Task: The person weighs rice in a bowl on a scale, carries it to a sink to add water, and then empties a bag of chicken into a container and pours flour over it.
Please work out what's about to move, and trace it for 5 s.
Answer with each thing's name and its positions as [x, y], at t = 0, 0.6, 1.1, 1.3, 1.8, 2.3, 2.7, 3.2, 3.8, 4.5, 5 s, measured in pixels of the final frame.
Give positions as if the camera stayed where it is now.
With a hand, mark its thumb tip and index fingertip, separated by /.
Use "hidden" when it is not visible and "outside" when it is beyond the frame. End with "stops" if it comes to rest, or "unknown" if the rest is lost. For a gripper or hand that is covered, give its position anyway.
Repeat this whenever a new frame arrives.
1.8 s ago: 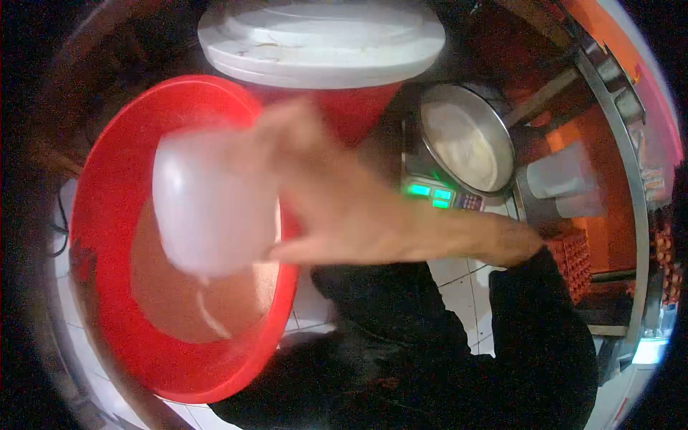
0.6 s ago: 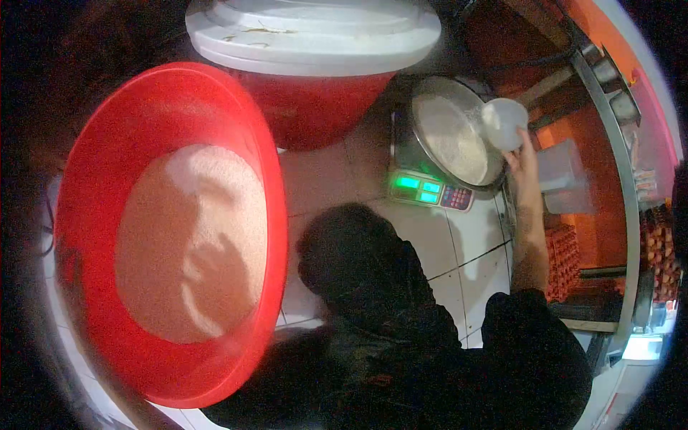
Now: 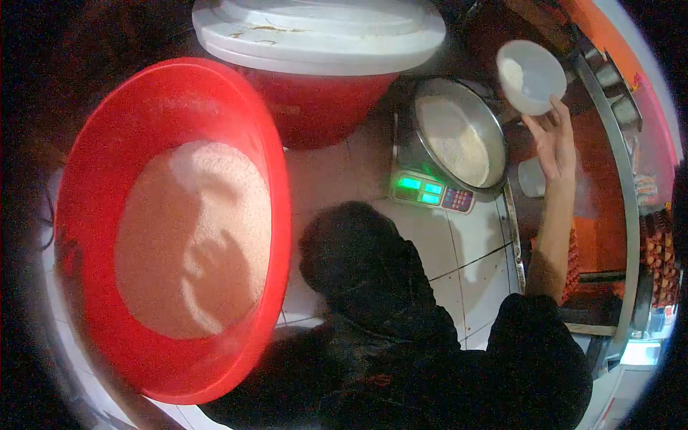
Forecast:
translucent plastic cup: [531, 76] [174, 255] [174, 255] [174, 255] hidden hidden hidden hidden hidden hidden hidden
red rice bucket: hidden [171, 227] [173, 226] [177, 225] hidden hidden hidden [161, 157] stops
white bucket lid: [318, 21] [318, 21] outside outside [135, 239] [158, 226] [157, 209] [108, 110] stops
large steel bowl of rice: [460, 134] [460, 134] [460, 134] [460, 134] [460, 134] [460, 134] [460, 134] [460, 134] [450, 143] [437, 173] outside
right hand: [556, 98]/[544, 89] [311, 105]/[296, 35] [362, 11]/outside outside [230, 318]/[191, 327] [287, 342]/[214, 319] [233, 275]/[213, 244] [176, 153]/[146, 143] [496, 140]/[505, 139] [491, 154]/[495, 153] unknown

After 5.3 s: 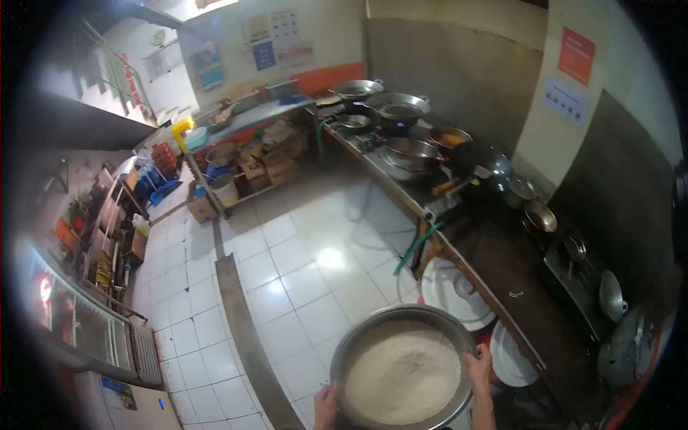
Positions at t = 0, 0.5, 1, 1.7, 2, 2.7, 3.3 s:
large steel bowl of rice: [404, 371] [283, 290] [197, 244] [136, 223] [119, 219] [98, 217] [84, 247]
left hand: [334, 382]/[339, 390] [227, 317]/[236, 325] [157, 267]/[164, 273] [115, 243]/[119, 247] [99, 235]/[102, 240] [83, 230]/[86, 234] [73, 258]/[76, 263]
right hand: [465, 352]/[471, 350] [315, 242]/[325, 242] [207, 204]/[212, 203] [142, 192]/[145, 191] [125, 194]/[127, 193] [102, 193]/[107, 193] [91, 230]/[93, 230]

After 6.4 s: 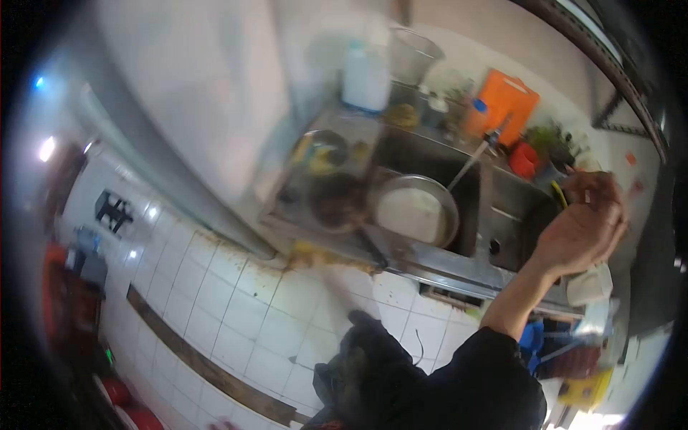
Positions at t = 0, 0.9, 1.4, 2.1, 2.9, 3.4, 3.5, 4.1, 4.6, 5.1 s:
black measuring scoop: hidden [279, 196] [321, 101] outside hidden hidden hidden hidden hidden hidden

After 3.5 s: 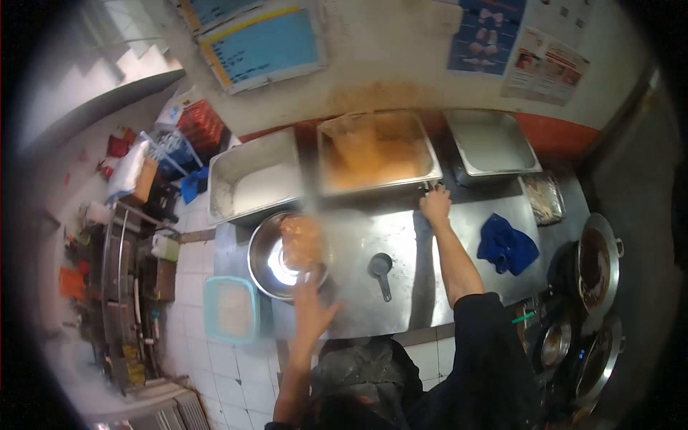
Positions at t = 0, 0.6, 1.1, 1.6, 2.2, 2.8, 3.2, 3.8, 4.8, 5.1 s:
black-handled scissors: [432, 187] [441, 240] [413, 284] [408, 278] [362, 276] [322, 284] [407, 252] [399, 254] stops
steel mixing bowl: [289, 256] [311, 279] [325, 297] stops
plastic chicken bag with orange print: [302, 241] [328, 274] [330, 295] [333, 293] [329, 298] [327, 300] [327, 300] [327, 300] [319, 300] [389, 313]
clear plastic bag top: hidden hidden [302, 263] [329, 258] [323, 271] [171, 268] [188, 284] [203, 246] hidden hidden
rectangular steel pan of flour: [255, 175] [255, 175] [255, 175] [255, 175] [255, 175] [255, 175] [255, 175] [255, 175] [231, 182] [222, 193]
marinated raw chicken: [302, 242] [328, 276] [331, 298] [334, 295] [330, 299] [329, 300] [329, 300] [329, 300] [319, 305] [388, 316]
left hand: [338, 299]/[316, 271] [323, 310]/[325, 308] [286, 272]/[283, 266] [328, 255]/[324, 244] [326, 270]/[333, 261] [144, 276]/[145, 267] [177, 290]/[181, 290] [179, 265]/[178, 263] [209, 222]/[208, 221] [182, 247]/[181, 241]
right hand: [423, 196]/[430, 184] [445, 250]/[452, 240] [413, 301]/[409, 282] [414, 300]/[405, 266] [364, 289]/[346, 269] [321, 293]/[315, 269] [395, 250]/[407, 241] [392, 254]/[410, 239] [333, 296]/[331, 290] [428, 312]/[420, 316]

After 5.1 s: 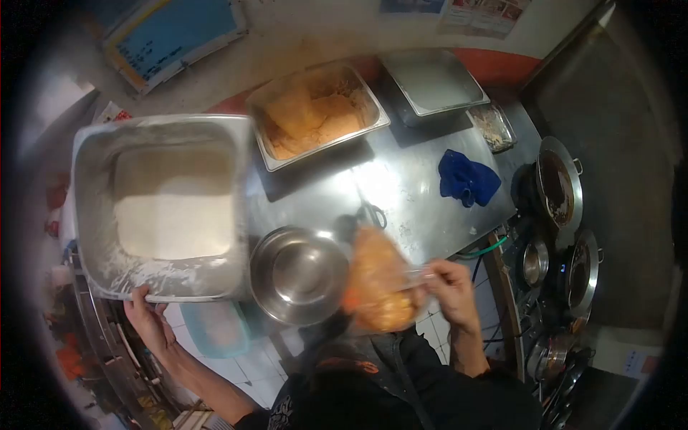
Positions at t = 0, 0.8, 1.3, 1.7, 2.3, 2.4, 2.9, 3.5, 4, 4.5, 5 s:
plastic chicken bag with orange print: [382, 282] [537, 229] [488, 238] [474, 218] [459, 188] [401, 200] [131, 301] [180, 276] hidden hidden hidden
rectangular steel pan of flour: [163, 206] [448, 214] stops
marinated raw chicken: [380, 284] [535, 229] [486, 242] [473, 223] [453, 219] [450, 219] [434, 216] stops
left hand: [144, 284]/[141, 277] [422, 233]/[401, 221] [482, 243]/[474, 234] [493, 231]/[475, 237] [444, 254]/[412, 216] [383, 276]/[346, 237] [141, 310]/[139, 309] [153, 311]/[149, 308] [277, 355]/[281, 349] [345, 327]/[341, 318] [351, 327]/[349, 320]
right hand: [424, 272]/[415, 276] [571, 233]/[561, 223] [526, 223]/[515, 212] [497, 211]/[495, 212] [464, 217]/[450, 200] [409, 231]/[396, 209] [241, 259]/[248, 250] [333, 264]/[347, 246] [344, 278]/[340, 271] [372, 329]/[371, 323] [370, 309]/[367, 312]

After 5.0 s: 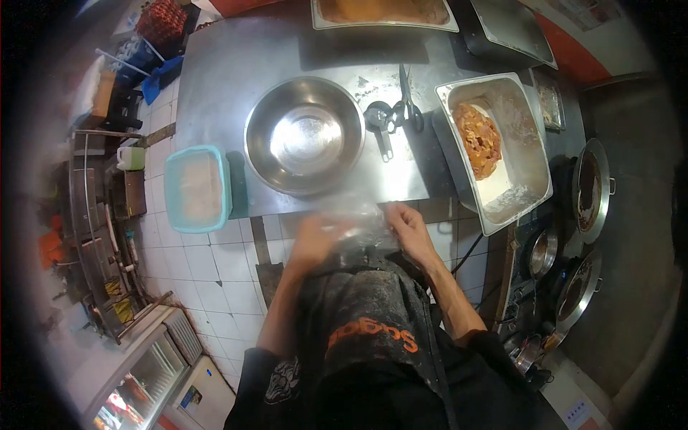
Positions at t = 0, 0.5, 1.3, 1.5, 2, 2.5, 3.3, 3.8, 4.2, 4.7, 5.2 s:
clear plastic bag: [355, 226] [348, 205] [351, 201] [367, 197] [412, 201] [382, 173] [387, 180] [399, 168] [417, 165] [432, 163] [422, 167]
left hand: [351, 226]/[351, 218] [330, 201]/[333, 202] [304, 176]/[308, 184] [296, 172]/[297, 171] [378, 206]/[377, 192] [361, 186]/[354, 176] [374, 189]/[372, 190] [404, 211]/[414, 200] [410, 215]/[424, 201] [410, 223]/[427, 212] [410, 229]/[420, 218]
right hand: [381, 210]/[375, 214] [391, 195]/[381, 193] [427, 182]/[419, 182] [467, 177]/[456, 177] [474, 170]/[465, 160] [383, 200]/[387, 199] [407, 188]/[417, 170] [416, 182]/[406, 170] [466, 167]/[434, 141] [487, 155]/[439, 120] [468, 136]/[423, 105]

